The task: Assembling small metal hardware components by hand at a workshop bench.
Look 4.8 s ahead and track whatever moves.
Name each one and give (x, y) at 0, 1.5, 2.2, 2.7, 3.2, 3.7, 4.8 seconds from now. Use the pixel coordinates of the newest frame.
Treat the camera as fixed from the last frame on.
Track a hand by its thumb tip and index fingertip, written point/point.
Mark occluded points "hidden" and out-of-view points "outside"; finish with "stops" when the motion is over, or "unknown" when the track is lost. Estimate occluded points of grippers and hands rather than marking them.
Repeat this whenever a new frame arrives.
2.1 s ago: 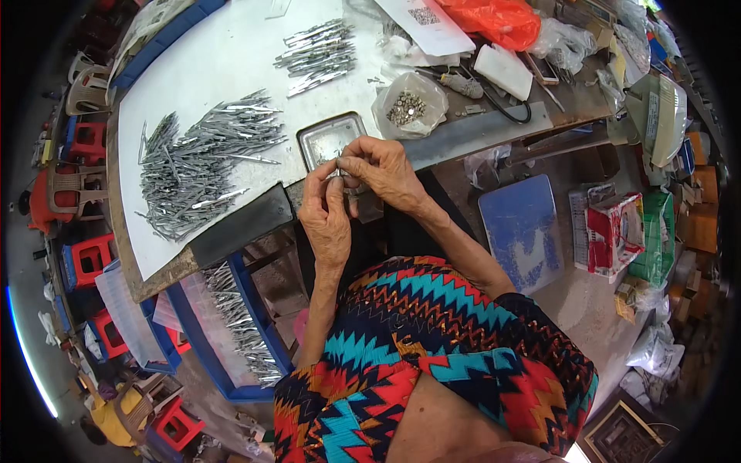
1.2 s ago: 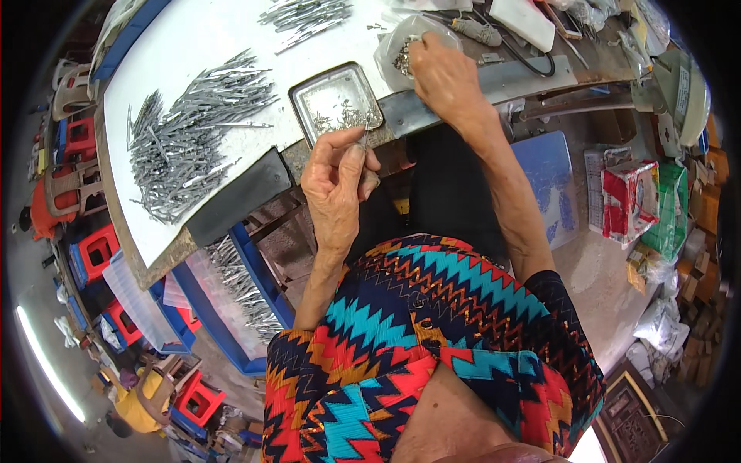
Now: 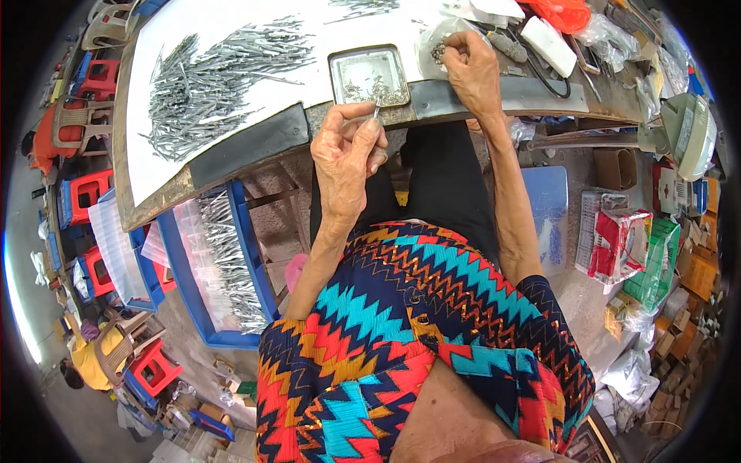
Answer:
thin gray metal rod: (376, 112) (376, 104) (380, 105) (378, 107) (374, 98) (373, 93) (367, 96)
small silver metal cap: hidden (387, 97) (382, 98) (381, 97) (375, 87) (375, 83) hidden
left hand: (376, 122)/(375, 109) (375, 111)/(374, 100) (378, 114)/(379, 103) (378, 114)/(379, 102) (371, 107)/(374, 98) (372, 100)/(374, 92) (363, 99)/(364, 89)
right hand: (448, 52)/(449, 46) (399, 94)/(389, 97) (390, 105)/(387, 94) (391, 104)/(388, 91) (385, 92)/(385, 71) (387, 86)/(386, 72) (369, 76)/(366, 67)

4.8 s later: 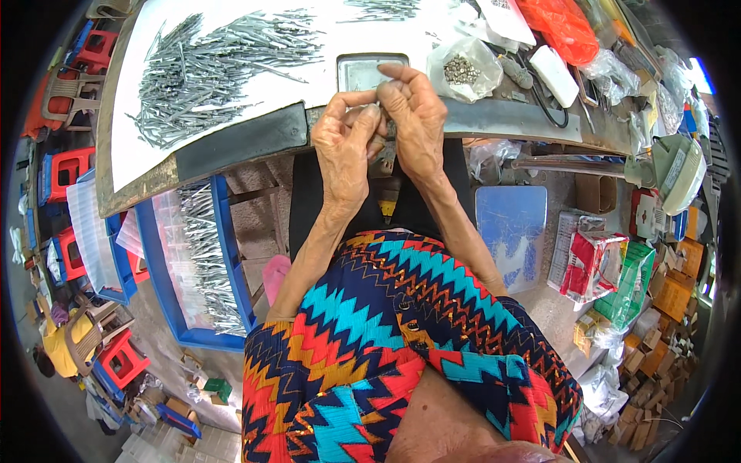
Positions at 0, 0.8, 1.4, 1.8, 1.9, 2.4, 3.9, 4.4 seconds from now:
thin gray metal rod: (379, 105) (381, 107) (387, 93) (391, 84) (392, 82) hidden hidden hidden
left hand: (375, 108)/(377, 97) (379, 112)/(377, 107) (387, 104)/(386, 103) (390, 98)/(390, 98) (391, 88)/(389, 85) outside (286, 73)/(296, 67) (304, 56)/(308, 51)
right hand: (385, 85)/(381, 75) (385, 96)/(392, 74) (389, 83)/(393, 72) (397, 72)/(397, 62) (403, 67)/(401, 58) (405, 108)/(403, 93) (385, 83)/(384, 78) (385, 82)/(387, 78)

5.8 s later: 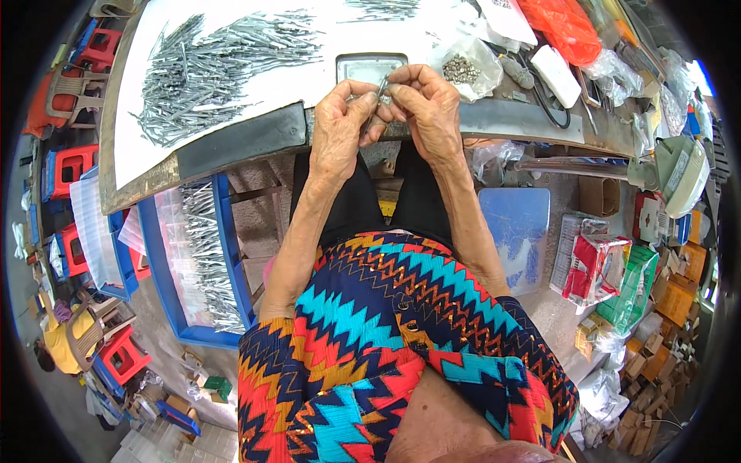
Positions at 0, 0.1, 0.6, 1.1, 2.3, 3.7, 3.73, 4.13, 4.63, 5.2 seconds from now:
small silver metal cap: hidden hidden hidden hidden hidden (393, 88) (393, 88) (394, 85) (382, 83) (377, 85)
right hand: (396, 87)/(392, 81) (395, 87)/(393, 82) (389, 85)/(394, 79) (382, 86)/(376, 85) (447, 72)/(455, 69) (399, 95)/(402, 87) (399, 95)/(402, 87) (398, 94)/(404, 80) (386, 89)/(393, 68) (386, 88)/(389, 74)

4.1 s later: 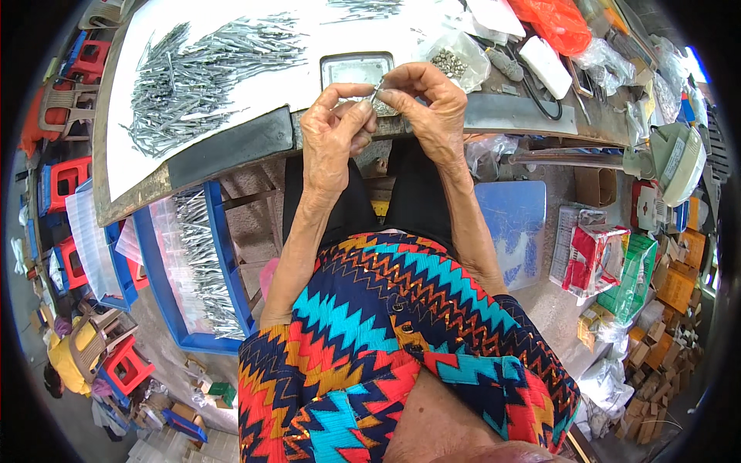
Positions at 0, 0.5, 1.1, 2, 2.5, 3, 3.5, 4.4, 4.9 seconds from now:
thin gray metal rod: (374, 96) (361, 94) (358, 94) (369, 92) (371, 97) (367, 97) (378, 98) (368, 23) hidden
small silver metal cap: (380, 84) (367, 83) (362, 85) (375, 82) hidden hidden hidden hidden hidden
left hand: (368, 105)/(372, 92) (360, 102)/(365, 91) (358, 100)/(360, 90) (367, 100)/(369, 88) (369, 100)/(373, 91) (365, 102)/(367, 94) (378, 104)/(378, 99) (371, 30)/(368, 21) (378, 23)/(383, 11)
right hand: (384, 93)/(389, 79) (372, 89)/(378, 67) (372, 87)/(375, 74) (383, 75)/(378, 69) (379, 78)/(378, 68) (374, 89)/(381, 69) (385, 79)/(387, 67) (402, 80)/(395, 74) (404, 95)/(397, 88)

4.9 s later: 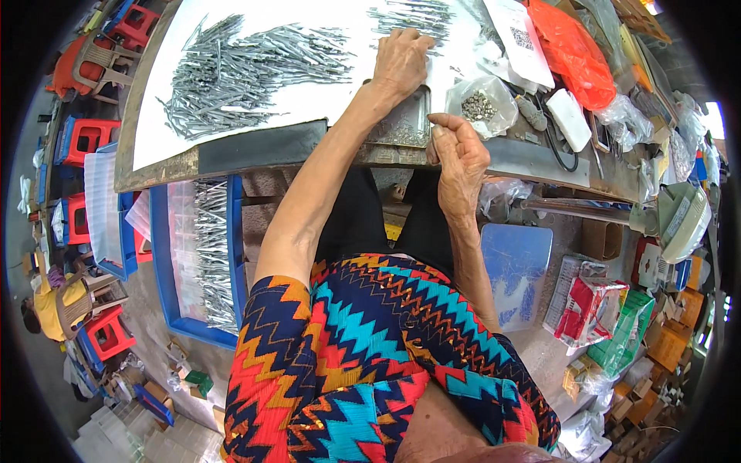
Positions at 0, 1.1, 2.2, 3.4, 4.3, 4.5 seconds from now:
thin gray metal rod: hidden (338, 80) (338, 87) (357, 71) (392, 110) (394, 110)
left hand: (422, 55)/(429, 44) (327, 86)/(330, 77) (325, 88)/(331, 76) (353, 79)/(353, 72) (389, 118)/(391, 111) (390, 120)/(394, 115)
right hand: (437, 129)/(432, 122) (421, 132)/(414, 127) (385, 115)/(386, 108) (402, 108)/(405, 110) (409, 105)/(404, 104) (412, 105)/(409, 106)

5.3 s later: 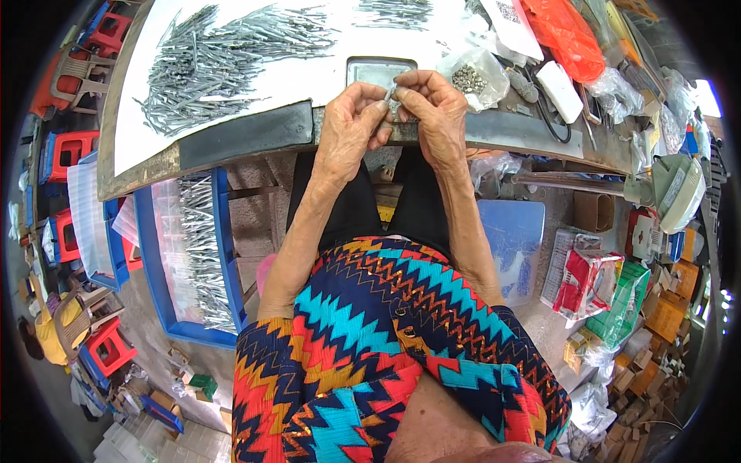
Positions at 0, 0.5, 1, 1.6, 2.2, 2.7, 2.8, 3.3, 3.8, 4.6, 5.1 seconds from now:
thin gray metal rod: (388, 96) (386, 100) (388, 97) (388, 97) (382, 105) (382, 106) (381, 106) (380, 107) stops
right hand: (402, 92)/(399, 83) (400, 96)/(397, 87) (401, 96)/(398, 84) (403, 96)/(400, 83) (401, 98)/(400, 85) (399, 100)/(398, 87) (399, 100)/(398, 88) (400, 102)/(397, 90) (390, 101)/(389, 87) stops

